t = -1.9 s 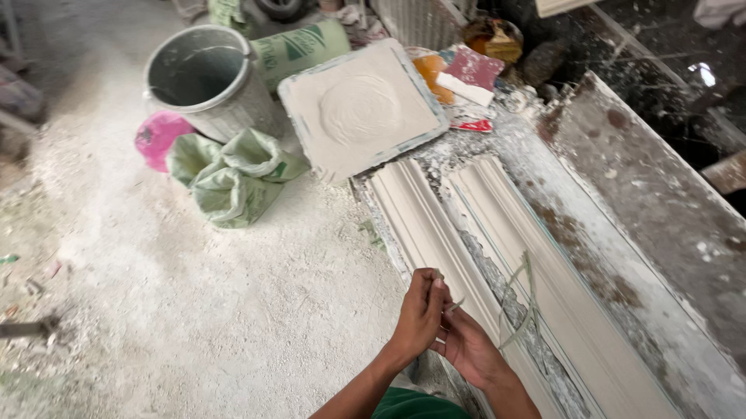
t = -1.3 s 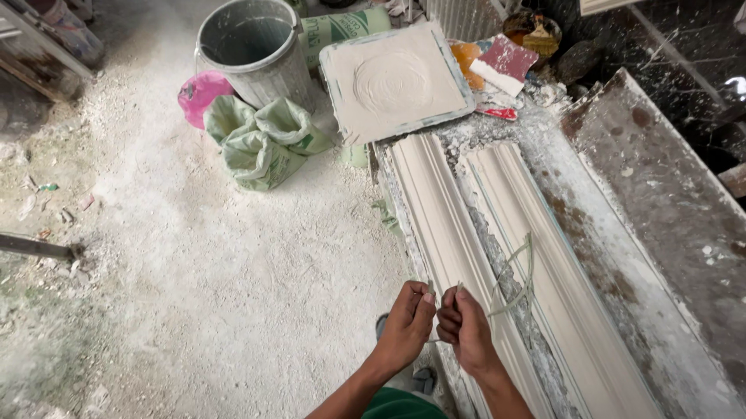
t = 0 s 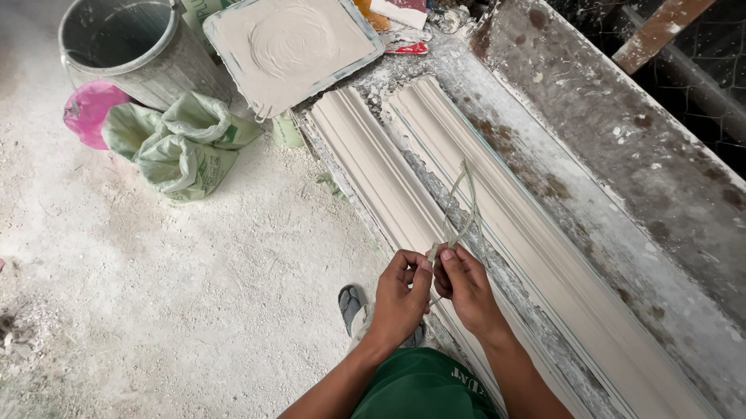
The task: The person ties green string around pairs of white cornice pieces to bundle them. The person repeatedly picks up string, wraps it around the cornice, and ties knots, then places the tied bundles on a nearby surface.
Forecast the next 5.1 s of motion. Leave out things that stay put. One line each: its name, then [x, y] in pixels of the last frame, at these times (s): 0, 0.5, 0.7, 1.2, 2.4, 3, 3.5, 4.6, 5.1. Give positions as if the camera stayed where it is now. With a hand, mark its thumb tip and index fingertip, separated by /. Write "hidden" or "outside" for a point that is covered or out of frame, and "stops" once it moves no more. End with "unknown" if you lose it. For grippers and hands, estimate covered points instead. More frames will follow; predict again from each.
short green string: [432, 255] [442, 252] [439, 266] [436, 297] [453, 272] [457, 314] [439, 291] [461, 287] [452, 277]
left hand: [429, 265]/[428, 266] [438, 264]/[439, 265] [426, 264]/[416, 241] [411, 293]/[423, 285] [444, 299]/[446, 284] [448, 331]/[454, 329] [435, 275]/[440, 280] [455, 293]/[458, 285] [452, 282]/[453, 280]
right hand: [447, 252]/[430, 259] [445, 257]/[426, 257] [437, 260]/[425, 262] [452, 302]/[442, 297] [451, 277]/[440, 274] [455, 324]/[447, 325] [447, 284]/[446, 280] [468, 286]/[465, 277] [456, 290]/[457, 278]

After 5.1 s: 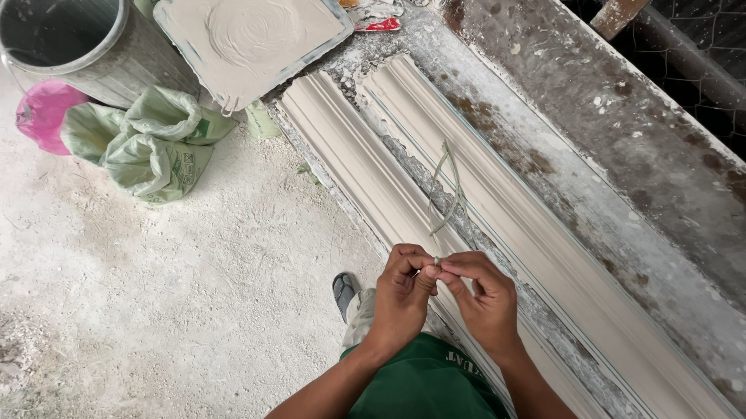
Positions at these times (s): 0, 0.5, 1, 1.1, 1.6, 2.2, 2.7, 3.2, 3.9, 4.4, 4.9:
short green string: [437, 264] [448, 272] [447, 276] [449, 273] [448, 272] [432, 273] [455, 271] [457, 264] [426, 261] [454, 253] [454, 252]
left hand: [437, 269]/[438, 267] [449, 273]/[443, 274] [452, 287]/[452, 271] [449, 279]/[442, 271] [433, 268]/[435, 276] [428, 279]/[436, 275] [440, 297]/[458, 295] [428, 263]/[453, 266] [414, 239]/[410, 232] [435, 270]/[447, 274] [419, 258]/[438, 263]
right hand: [442, 277]/[442, 264] [455, 272]/[456, 271] [468, 268]/[467, 265] [473, 262]/[471, 257] [451, 279]/[443, 285] [451, 273]/[447, 279] [481, 251]/[478, 259] [492, 262]/[493, 271] [458, 277]/[460, 282] [478, 252]/[471, 250] [475, 251]/[478, 252]

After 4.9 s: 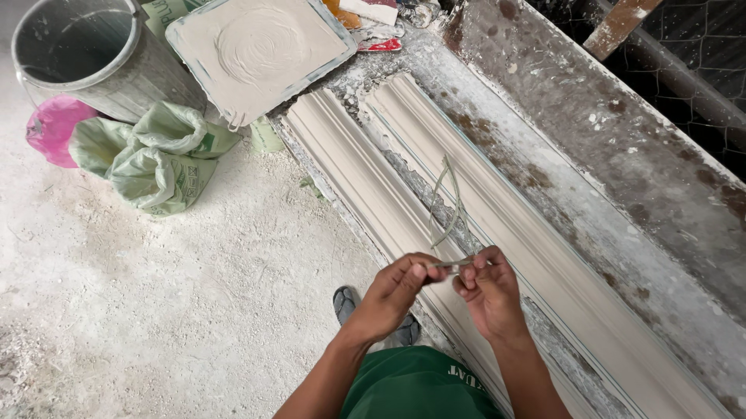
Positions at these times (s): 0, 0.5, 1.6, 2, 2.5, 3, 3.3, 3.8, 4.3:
short green string: [455, 264] [430, 269] [385, 177] stops
short green string: [442, 213] [442, 213] [439, 199] [436, 197] [431, 199] [405, 149] [424, 172] [433, 169] [424, 171]
left hand: [421, 270]/[439, 275] [426, 259]/[416, 263] [379, 187]/[382, 191] [377, 189]/[367, 185] [405, 161]/[423, 170] [402, 148]/[419, 160] [413, 162]/[425, 176] [428, 182]/[434, 197] [424, 179]/[428, 200]
right hand: [476, 264]/[479, 265] [449, 279]/[451, 278] [430, 213]/[431, 208] [431, 211]/[431, 207] [455, 220]/[449, 219] [451, 198]/[441, 179] [463, 175]/[451, 181] [449, 170]/[432, 181] [433, 170]/[421, 174]

